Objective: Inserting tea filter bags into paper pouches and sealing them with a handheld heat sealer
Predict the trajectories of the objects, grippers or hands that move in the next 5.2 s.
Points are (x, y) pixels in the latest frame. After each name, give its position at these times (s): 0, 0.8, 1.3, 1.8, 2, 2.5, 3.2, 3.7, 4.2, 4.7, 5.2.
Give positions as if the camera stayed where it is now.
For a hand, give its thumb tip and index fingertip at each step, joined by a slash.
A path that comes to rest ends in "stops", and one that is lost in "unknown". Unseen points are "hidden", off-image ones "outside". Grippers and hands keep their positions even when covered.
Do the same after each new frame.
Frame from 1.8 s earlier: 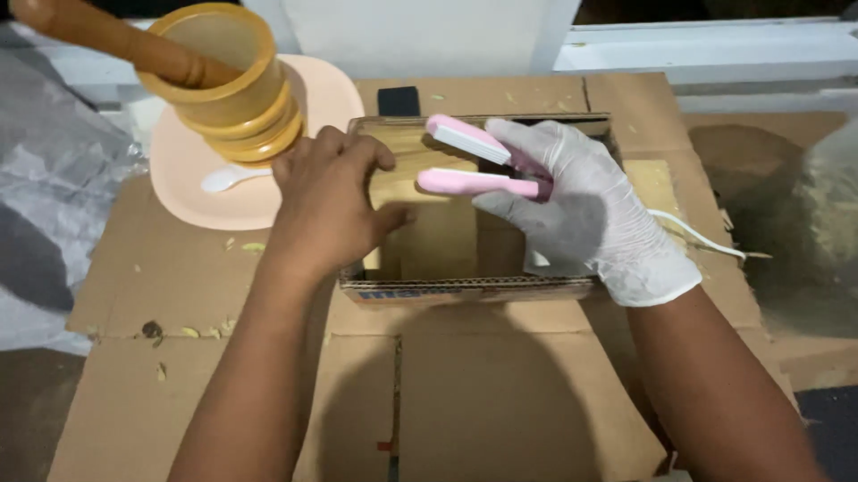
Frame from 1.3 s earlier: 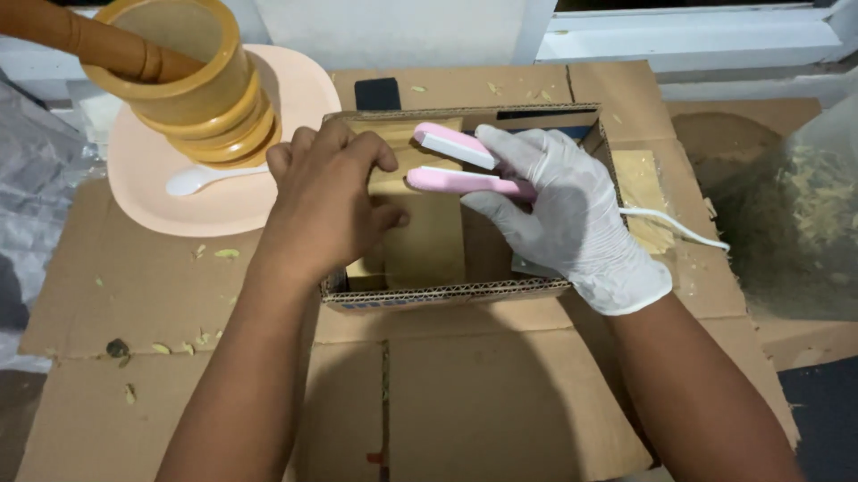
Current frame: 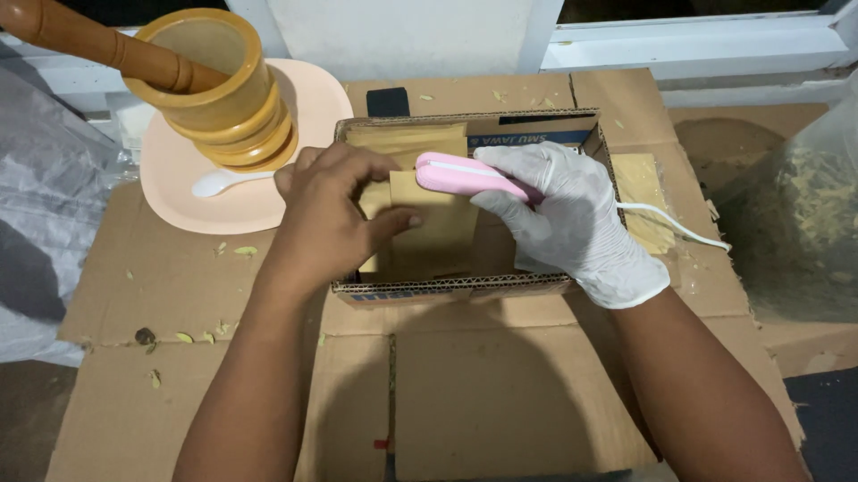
pink heat sealer: (489, 179) (484, 194) (481, 190) (474, 190) (472, 191) (477, 185) (462, 197) (456, 194) (457, 197) (454, 193) (447, 207)
brown paper pouch: (434, 225) (437, 237) (447, 236) (447, 235) (447, 236) (450, 227) (449, 232) (450, 232) (452, 231) (454, 235) (453, 239)
left hand: (423, 218)/(403, 173) (428, 224)/(422, 214) (444, 236)/(406, 224) (434, 225)/(402, 228) (435, 225)/(397, 231) (438, 235)/(405, 235) (444, 242)/(412, 237) (440, 242)/(410, 239) (431, 240)/(406, 235) (447, 232)/(409, 226) (430, 230)/(432, 199)
right hand: (477, 194)/(478, 157) (466, 211)/(469, 167) (469, 198)/(472, 175) (466, 196)/(479, 191) (466, 192)/(489, 202) (475, 187)/(498, 199) (472, 187)/(498, 200) (468, 188)/(509, 205) (463, 176)/(496, 204) (465, 176)/(499, 201) (458, 189)/(501, 214)

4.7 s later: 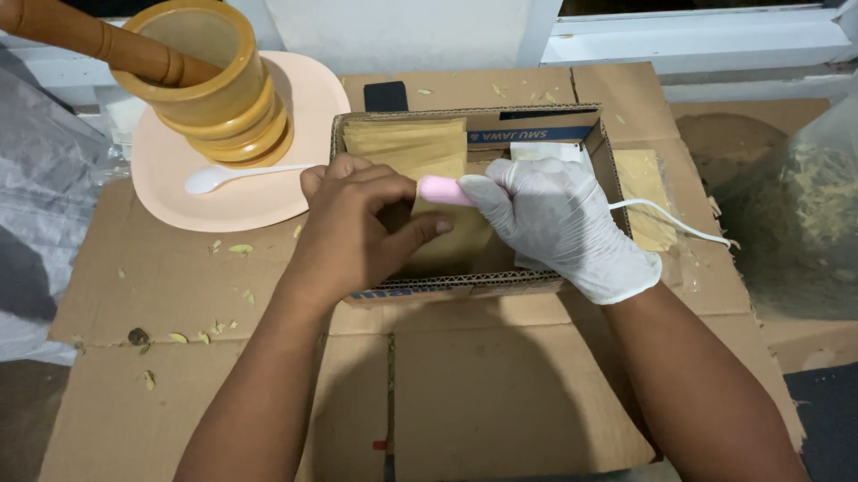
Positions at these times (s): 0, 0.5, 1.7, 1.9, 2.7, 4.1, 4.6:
pink heat sealer: (453, 191) (446, 205) (440, 213) (442, 208) (443, 203) (451, 193) (448, 196)
left hand: (445, 232)/(407, 225) (428, 229)/(431, 198) (454, 235)/(467, 203) (426, 231)/(451, 186) (437, 237)/(434, 184) (436, 219)/(418, 210) (438, 219)/(415, 214)
right hand: (464, 174)/(499, 199) (457, 187)/(501, 212) (449, 198)/(502, 217) (451, 198)/(504, 215) (451, 192)/(502, 209) (467, 182)/(507, 205) (466, 182)/(507, 206)

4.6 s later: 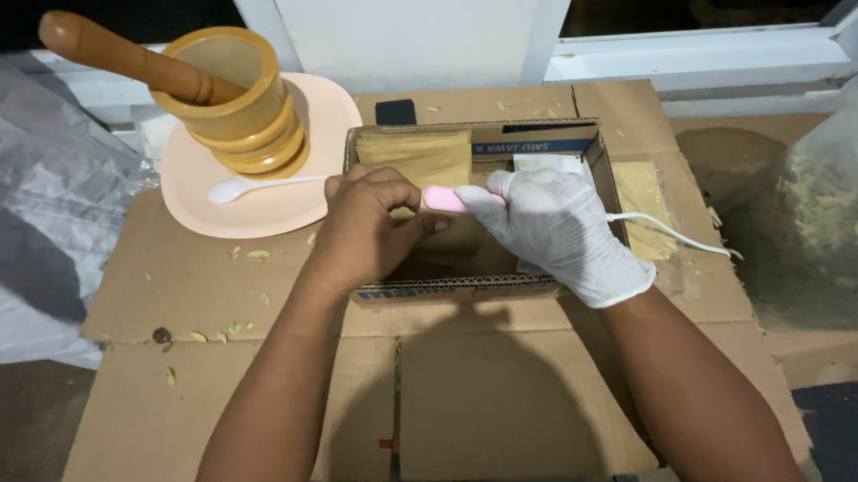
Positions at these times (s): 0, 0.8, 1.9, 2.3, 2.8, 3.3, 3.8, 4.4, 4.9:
pink heat sealer: (452, 199) (455, 195) (537, 181) (617, 179) (720, 217) (705, 232) (716, 225) (683, 267) (683, 267)
brown paper pouch: (452, 236) (452, 232) (423, 210) (423, 210) (423, 210) (423, 210) (423, 210) (423, 210) (432, 221)
left hand: (443, 222)/(422, 218) (441, 221)/(418, 218) (434, 201)/(428, 141) (583, 185)/(595, 144) (673, 225)/(691, 193) (648, 242)/(652, 235) (617, 227)/(640, 205) (424, 197)/(419, 167) (400, 194)/(403, 167)
right hand: (469, 186)/(507, 209) (464, 181)/(496, 203) (559, 226)/(482, 170) (573, 200)/(578, 175) (676, 231)/(731, 250) (664, 242)/(721, 266) (666, 220)/(702, 201) (445, 200)/(449, 145) (441, 196)/(446, 146)

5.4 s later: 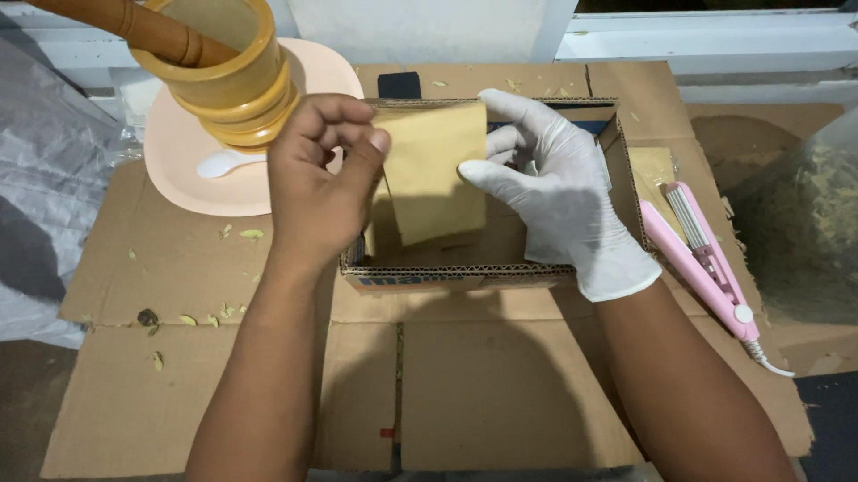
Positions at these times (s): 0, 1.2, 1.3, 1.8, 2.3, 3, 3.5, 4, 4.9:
brown paper pouch: (434, 174) (438, 205) (437, 205) (422, 227) (424, 222) (425, 215) (424, 217) (422, 216) (498, 170)
left hand: (380, 134)/(367, 115) (405, 172)/(395, 131) (403, 178)/(400, 141) (391, 213)/(395, 193) (386, 218)/(386, 211) (386, 222)/(378, 201) (382, 218)/(377, 198) (384, 215)/(376, 192) (476, 198)/(475, 175)
right hand: (471, 169)/(487, 95) (458, 185)/(456, 140) (461, 178)/(460, 140) (438, 220)/(443, 193) (456, 222)/(457, 195) (459, 219)/(465, 200) (458, 215)/(468, 181) (457, 214)/(475, 178) (511, 193)/(534, 155)

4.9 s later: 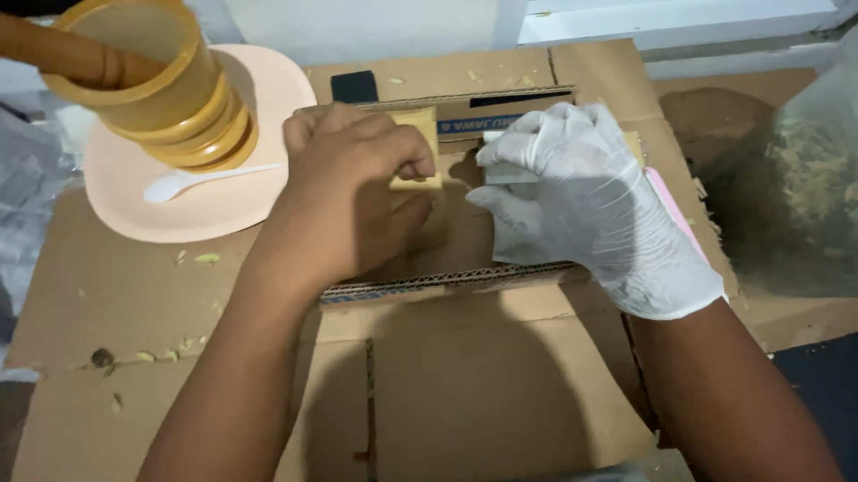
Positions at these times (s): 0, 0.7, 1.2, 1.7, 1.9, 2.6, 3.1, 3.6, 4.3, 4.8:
white tea filter bag with string: (517, 245) (517, 245) (531, 242) (544, 232) (536, 184) (536, 161) (521, 171) (439, 229) (440, 228) (449, 223)
left hand: (425, 209)/(420, 185) (498, 211)/(503, 204) (507, 230)/(513, 226) (521, 229)/(519, 218) (507, 168)/(508, 173) (512, 175)/(516, 171) (472, 152)/(501, 165) (415, 229)/(412, 224) (405, 228)/(401, 217) (540, 209)/(547, 194)
right hand: (467, 197)/(486, 156) (559, 179)/(553, 146) (570, 191)/(525, 150) (561, 194)/(529, 162) (533, 176)/(563, 163) (557, 141)/(550, 100) (536, 155)/(536, 96) (449, 208)/(431, 165) (454, 197)/(446, 146) (555, 197)/(560, 168)

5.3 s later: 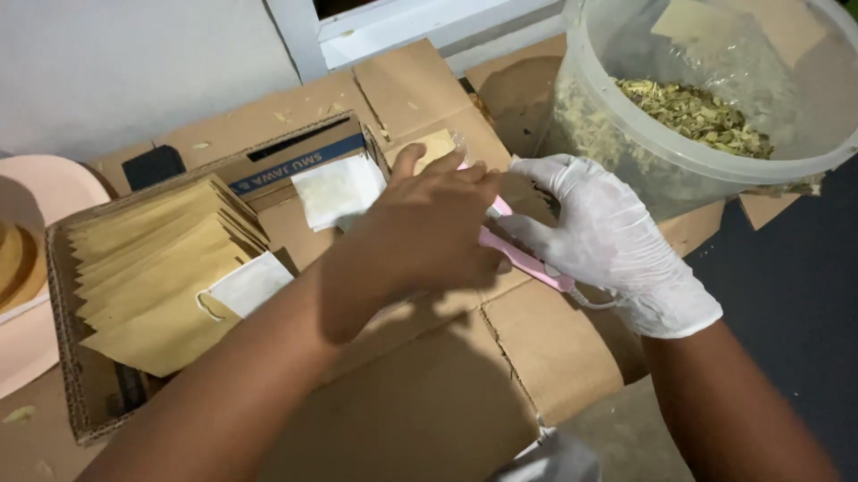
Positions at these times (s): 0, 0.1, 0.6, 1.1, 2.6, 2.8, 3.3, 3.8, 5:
pink heat sealer: (520, 248) (521, 246) (504, 192) (318, 198) (290, 236) (283, 227) (288, 229) (307, 205) (280, 224)
white tea filter bag with string: (251, 285) (251, 285) (251, 285) hidden (242, 293) (241, 276) (237, 276) (245, 249) (215, 273)
left hand: (499, 270)/(500, 194) (506, 273)/(520, 186) (489, 261)/(501, 183) (294, 228)/(267, 147) (219, 293)/(176, 273) (223, 294)/(192, 288) (235, 311)/(212, 291) (201, 327)/(185, 274) (213, 325)/(192, 262)
right hand: (500, 216)/(505, 169) (493, 235)/(490, 207) (490, 241)/(503, 191) (301, 249)/(268, 190) (304, 247)/(268, 224) (298, 244)/(261, 207) (308, 246)/(261, 215) (319, 229)/(278, 194) (260, 244)/(248, 222)

